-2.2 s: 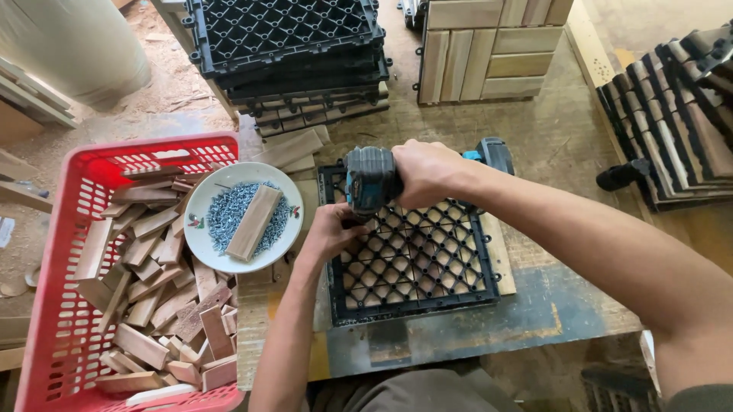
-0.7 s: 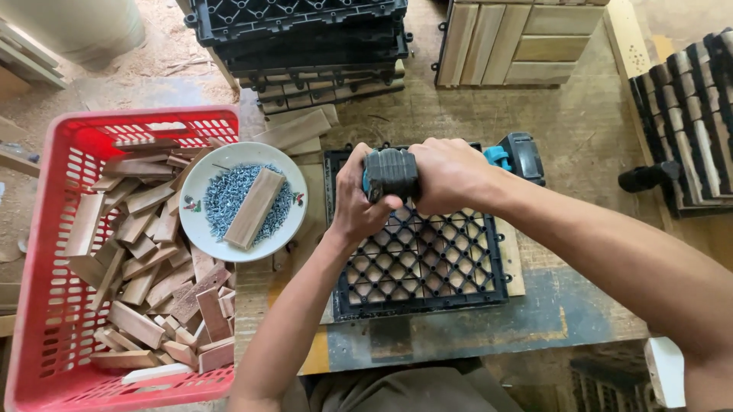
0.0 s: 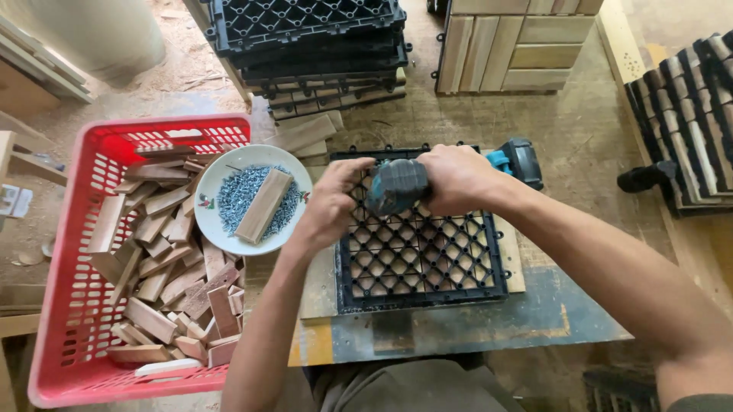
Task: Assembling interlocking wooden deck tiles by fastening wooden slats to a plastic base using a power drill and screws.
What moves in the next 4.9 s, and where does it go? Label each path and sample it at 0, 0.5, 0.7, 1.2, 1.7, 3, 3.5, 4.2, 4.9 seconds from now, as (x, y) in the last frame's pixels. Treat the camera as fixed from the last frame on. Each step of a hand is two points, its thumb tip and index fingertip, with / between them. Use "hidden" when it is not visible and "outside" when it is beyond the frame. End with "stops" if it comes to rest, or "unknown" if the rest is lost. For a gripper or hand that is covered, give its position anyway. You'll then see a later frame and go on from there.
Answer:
blue and black cordless drill: (418, 185) (496, 246) (501, 253) (478, 223) (449, 212) (394, 163) (388, 167) (382, 172) (375, 175)
small metal screw: hidden hidden hidden (335, 203) (351, 215) hidden hidden hidden hidden
left hand: (359, 195)/(360, 164) (246, 203)/(249, 196) (248, 201)/(245, 197) (325, 203)/(328, 196) (343, 208)/(351, 213) (370, 207)/(357, 148) (361, 201)/(347, 158) (357, 206)/(350, 161) (356, 212)/(346, 163)
right hand: (431, 198)/(430, 188) (490, 267)/(495, 254) (496, 277)/(500, 265) (471, 250)/(482, 242) (427, 241)/(441, 229) (408, 190)/(413, 181) (397, 193)/(403, 184) (396, 212)/(398, 183) (398, 203)/(395, 185)

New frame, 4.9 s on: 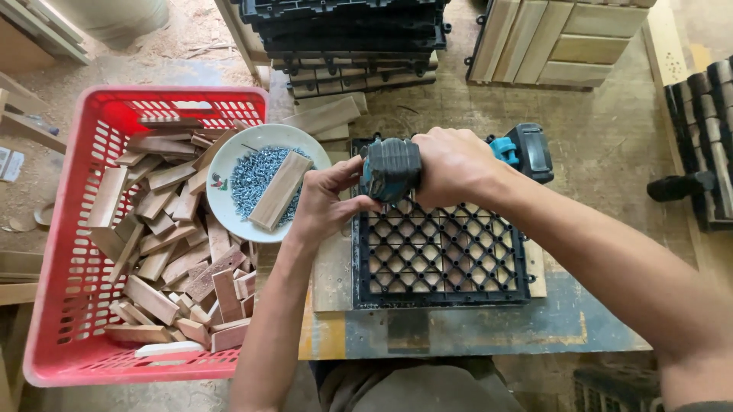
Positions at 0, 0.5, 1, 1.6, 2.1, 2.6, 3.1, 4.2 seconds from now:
blue and black cordless drill: (408, 168) (410, 172) (524, 215) (527, 325) (549, 323) (532, 326) (560, 289) (548, 176)
small metal screw: hidden hidden hidden hidden (408, 225) (436, 253) (457, 230) hidden
left hand: (385, 207)/(376, 152) (385, 210)/(376, 154) (242, 189)/(244, 183) (256, 177)/(251, 182) (403, 227)/(409, 228) (431, 249)/(435, 249) (454, 218)/(463, 228) (454, 208)/(469, 213)
right hand: (431, 200)/(427, 180) (433, 200)/(425, 179) (518, 242)/(521, 223) (512, 324)/(507, 288) (534, 328)/(529, 285) (519, 336)/(518, 302) (557, 311)/(546, 266) (547, 209)/(556, 191)

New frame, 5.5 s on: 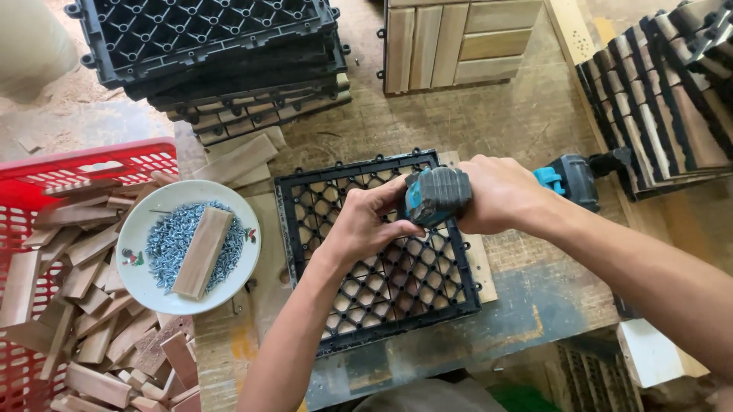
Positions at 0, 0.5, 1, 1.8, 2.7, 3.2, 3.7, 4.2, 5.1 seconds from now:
blue and black cordless drill: (456, 195) (462, 216) (496, 347) (490, 359) (489, 357) (485, 356) (567, 350) (540, 292) (528, 222)
small metal screw: hidden hidden hidden hidden (372, 288) (377, 290) (450, 275) (456, 230) hidden
left hand: (427, 234)/(421, 172) (410, 246)/(403, 194) (174, 266)/(170, 260) (179, 250)/(168, 257) (364, 279)/(365, 278) (374, 276)/(376, 288) (454, 265)/(446, 276) (449, 228)/(464, 230) (446, 228)/(452, 222)
right hand: (471, 216)/(468, 205) (477, 233)/(471, 222) (486, 347)/(472, 311) (471, 366)/(472, 316) (471, 369)/(465, 328) (466, 365)/(464, 322) (544, 360)/(538, 314) (533, 312)/(533, 273) (532, 253)/(542, 237)

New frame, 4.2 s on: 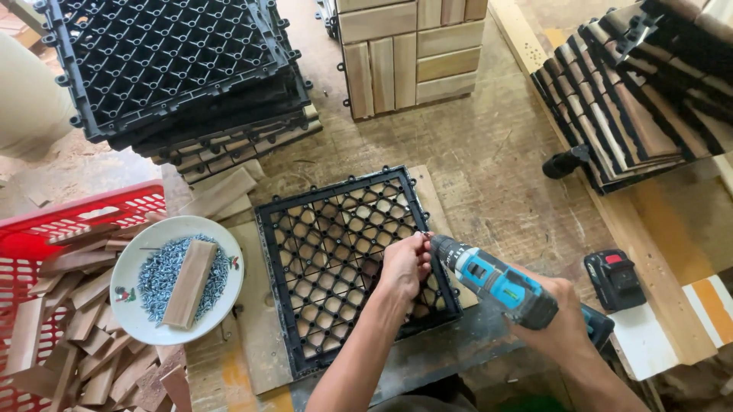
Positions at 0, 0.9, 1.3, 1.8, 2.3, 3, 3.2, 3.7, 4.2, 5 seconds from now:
blue and black cordless drill: (506, 287) (487, 222) (466, 195) (468, 196) (466, 196) (471, 208) (497, 260) (426, 347) (440, 357) (444, 391)
left hand: (421, 235)/(434, 236) (420, 236)/(427, 230) (416, 218)/(415, 168) (448, 230)/(442, 177) (445, 230)/(440, 176) (441, 244)/(436, 187) (285, 243)/(275, 212) (173, 285)/(171, 282) (156, 279)/(158, 277) (335, 314)/(342, 320)
right hand: (502, 307)/(498, 270) (493, 251)/(502, 234) (475, 220)/(478, 207) (484, 218)/(485, 209) (478, 219)/(484, 208) (491, 234)/(486, 214) (503, 279)/(476, 245) (421, 343)/(422, 308) (431, 354)/(431, 322) (496, 409)/(474, 403)

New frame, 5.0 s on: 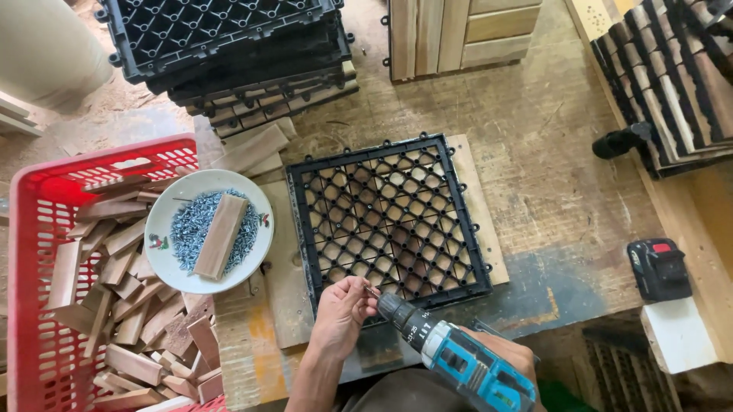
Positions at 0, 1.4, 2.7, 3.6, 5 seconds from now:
blue and black cordless drill: (472, 364) (524, 212) (496, 206) (494, 345) (501, 320)
left hand: (363, 279)/(369, 285) (469, 241)/(481, 185) (452, 240)/(459, 192) (193, 252)/(189, 251) (380, 242)/(389, 255)
right hand: (526, 387)/(503, 378) (512, 247)/(535, 230) (511, 229)/(506, 216) (486, 362)/(482, 328) (482, 329)/(485, 316)

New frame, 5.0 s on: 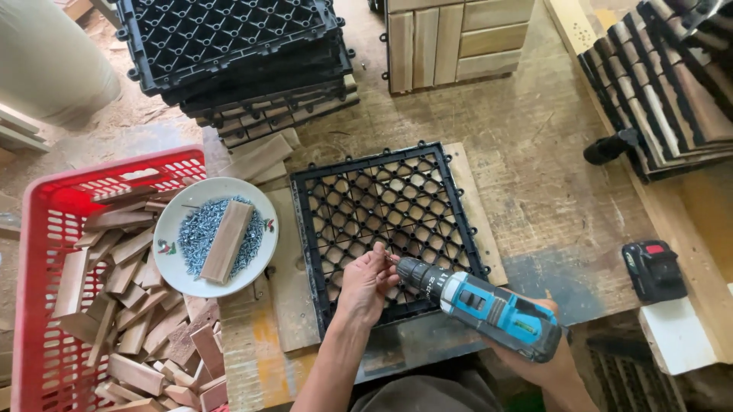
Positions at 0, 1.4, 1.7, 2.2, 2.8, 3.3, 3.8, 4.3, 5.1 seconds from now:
blue and black cordless drill: (498, 314) (520, 195) (517, 193) (520, 201) (529, 305) (554, 296) (525, 291) (496, 311) (501, 309)
left hand: (380, 242)/(389, 255) (470, 239)/(446, 207) (481, 218)/(477, 174) (431, 219)/(425, 190) (202, 247)/(207, 237) (198, 242)/(198, 242) (188, 238)/(190, 241) (347, 245)/(352, 250) (366, 250)/(374, 257)
right hand: (481, 323)/(483, 311) (520, 229)/(531, 205) (522, 221)/(528, 202) (527, 230)/(532, 216) (526, 329)/(517, 308) (537, 319)/(534, 287) (513, 318)/(509, 304) (469, 323)/(466, 305) (477, 328)/(472, 301)

